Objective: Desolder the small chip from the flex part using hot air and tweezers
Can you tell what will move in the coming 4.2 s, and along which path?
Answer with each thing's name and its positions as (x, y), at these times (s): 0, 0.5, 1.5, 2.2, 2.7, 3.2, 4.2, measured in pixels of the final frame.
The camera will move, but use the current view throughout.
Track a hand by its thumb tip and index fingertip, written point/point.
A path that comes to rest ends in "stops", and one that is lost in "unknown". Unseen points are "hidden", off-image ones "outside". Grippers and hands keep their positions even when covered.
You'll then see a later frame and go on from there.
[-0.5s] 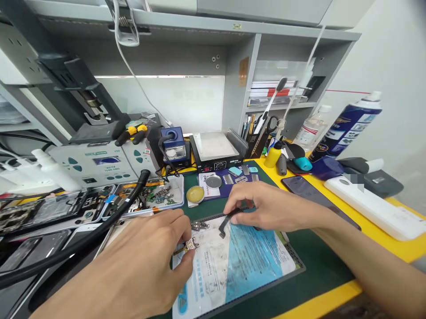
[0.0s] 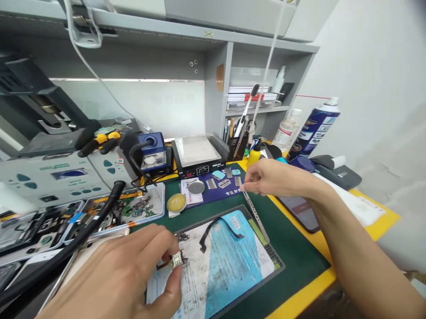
small flex circuit board with metal connector: (173, 253) (177, 247) (160, 215) (172, 225) (174, 227) (177, 228) hidden
metal tweezers: (255, 214) (255, 216) (247, 188) (230, 183) (249, 206) (254, 225) (238, 242)
right hand: (239, 192)/(249, 194) (248, 205)/(256, 207) (229, 179)/(220, 175) (213, 194)/(203, 190) (213, 220)/(200, 213) (208, 228)/(193, 228) (221, 235)/(195, 233)

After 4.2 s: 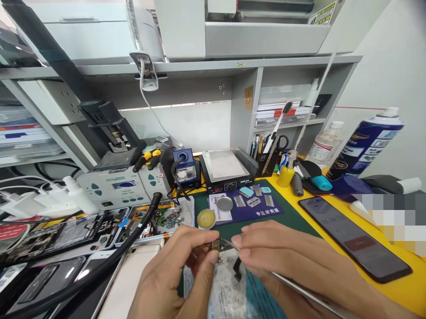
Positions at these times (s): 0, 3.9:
metal tweezers: (288, 282) (299, 239)
right hand: (265, 269)/(243, 265) (255, 252)/(247, 242)

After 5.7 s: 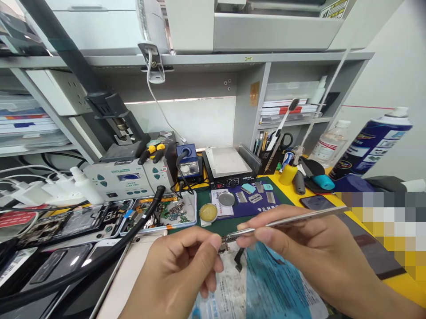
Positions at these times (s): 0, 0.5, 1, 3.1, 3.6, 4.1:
small flex circuit board with metal connector: (222, 244) (216, 233) (218, 237) (223, 286) stops
metal tweezers: (288, 222) (290, 210) (296, 223) (253, 273) (281, 204) (279, 226)
hot air gun handpiece with hose: (83, 71) (83, 71) (83, 71) (83, 71) (69, 60) hidden
left hand: (225, 234)/(223, 260) (218, 224)/(218, 238) (225, 239)/(218, 236) (61, 108)/(74, 117) (85, 50)/(71, 53) unknown
right hand: (256, 235)/(246, 230) (255, 220)/(248, 215) (260, 235)/(257, 231) (241, 290)/(228, 263) (280, 196)/(252, 221) (259, 259)/(240, 239)

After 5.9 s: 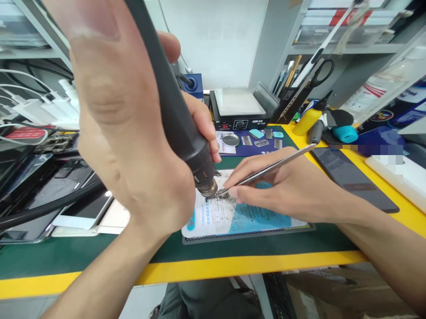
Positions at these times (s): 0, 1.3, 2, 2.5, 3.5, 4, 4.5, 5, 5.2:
metal tweezers: (265, 171) (264, 172) (265, 172) (266, 168) (312, 121) (307, 124) (277, 161) (266, 169) (266, 168)
hot air gun handpiece with hose: (170, 102) (158, 102) (141, 98) hidden (113, 101) (109, 101) hidden hidden hidden
right hand: (234, 192)/(225, 193) (235, 191)/(223, 194) (236, 191)/(224, 193) (233, 189)/(225, 189) (263, 125)/(260, 135) (252, 146)/(254, 144) (235, 183)/(235, 184) (228, 188)/(225, 192) (228, 186)/(225, 192)

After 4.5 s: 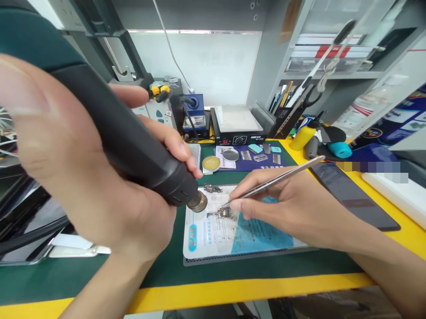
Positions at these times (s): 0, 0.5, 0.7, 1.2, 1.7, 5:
metal tweezers: (273, 182) (263, 188) (263, 188) (256, 184) (260, 183) (267, 143)
hot air gun handpiece with hose: (116, 128) (123, 130) (122, 132) (137, 124) (135, 128) hidden
right hand: (233, 204)/(233, 204) (226, 208)/(223, 212) (226, 206)/(224, 212) (218, 203)/(218, 210) (222, 203)/(222, 205) (247, 158)/(246, 190)

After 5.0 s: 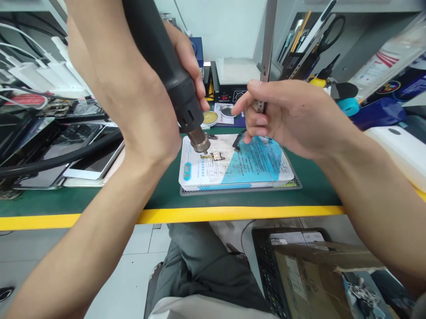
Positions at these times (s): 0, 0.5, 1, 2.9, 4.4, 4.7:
small flex circuit board with metal connector: (214, 156) (214, 156) (213, 153) (213, 158) (220, 147) (218, 146)
metal tweezers: (268, 49) (240, 144) (229, 142) (224, 150) (241, 113) (240, 114)
right hand: (246, 81)/(241, 114) (228, 160)/(229, 156) (224, 154)/(252, 158) (224, 157)/(219, 158) (227, 145)/(230, 153) (225, 143)/(231, 154)

